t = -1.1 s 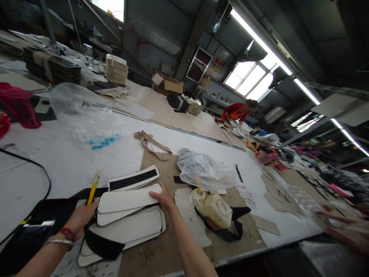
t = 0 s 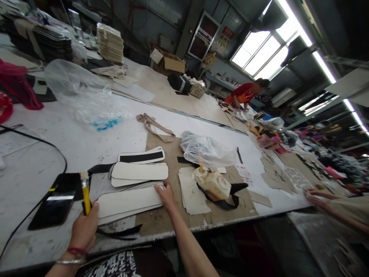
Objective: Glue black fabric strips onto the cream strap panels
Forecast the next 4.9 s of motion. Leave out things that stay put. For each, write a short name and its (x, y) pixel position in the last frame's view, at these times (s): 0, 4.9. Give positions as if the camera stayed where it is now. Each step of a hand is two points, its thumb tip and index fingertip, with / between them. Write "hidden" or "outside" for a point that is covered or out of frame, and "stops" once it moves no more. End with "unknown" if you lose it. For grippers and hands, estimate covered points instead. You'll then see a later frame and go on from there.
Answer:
yellow-handled glue brush: (86, 195) (212, 167)
stack of cream panels: (128, 204) (140, 210)
right hand: (157, 185)/(161, 182) (211, 166)/(210, 168)

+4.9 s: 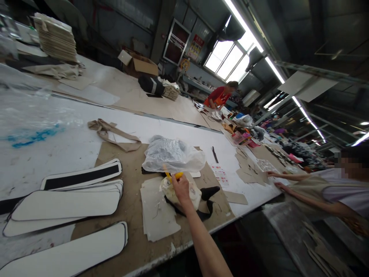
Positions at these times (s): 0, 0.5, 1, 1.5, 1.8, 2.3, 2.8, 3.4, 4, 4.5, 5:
yellow-handled glue brush: (175, 176) (180, 185) (73, 258) (46, 275) (92, 254) (83, 270) outside (12, 269) (93, 227) (12, 276) (16, 276)
single black fabric strip: hidden hidden hidden hidden hidden hidden hidden hidden (78, 239) (50, 273) (49, 272)
right hand: (173, 175)/(173, 178) (177, 182)/(175, 184) (77, 247)/(82, 246) (40, 269)/(47, 267) (89, 252)/(89, 248) (82, 268)/(75, 260) outside outside (71, 239)/(81, 242) outside outside/(22, 275)

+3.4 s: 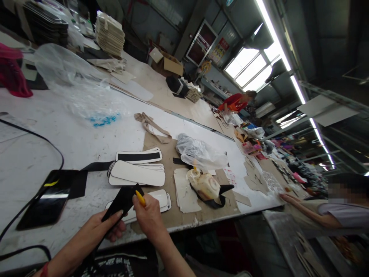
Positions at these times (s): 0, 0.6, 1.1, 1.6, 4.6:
yellow-handled glue brush: (140, 198) (172, 187) (119, 207) (120, 208) (162, 191)
bundle of black fabric strips: (115, 209) (91, 221) (94, 211) (96, 208) hidden
stack of cream panels: (138, 206) (138, 206) (138, 206) (138, 206) (132, 213)
single black fabric strip: hidden (164, 192) (138, 211) (136, 210) (132, 209)
left hand: (125, 211)/(122, 226) (108, 223)/(98, 241) (106, 212)/(99, 223) (110, 211)/(104, 217) unknown
right hand: (136, 197)/(136, 208) (162, 191)/(165, 194) (113, 211)/(121, 210) (110, 213)/(120, 208) (159, 197)/(162, 198)

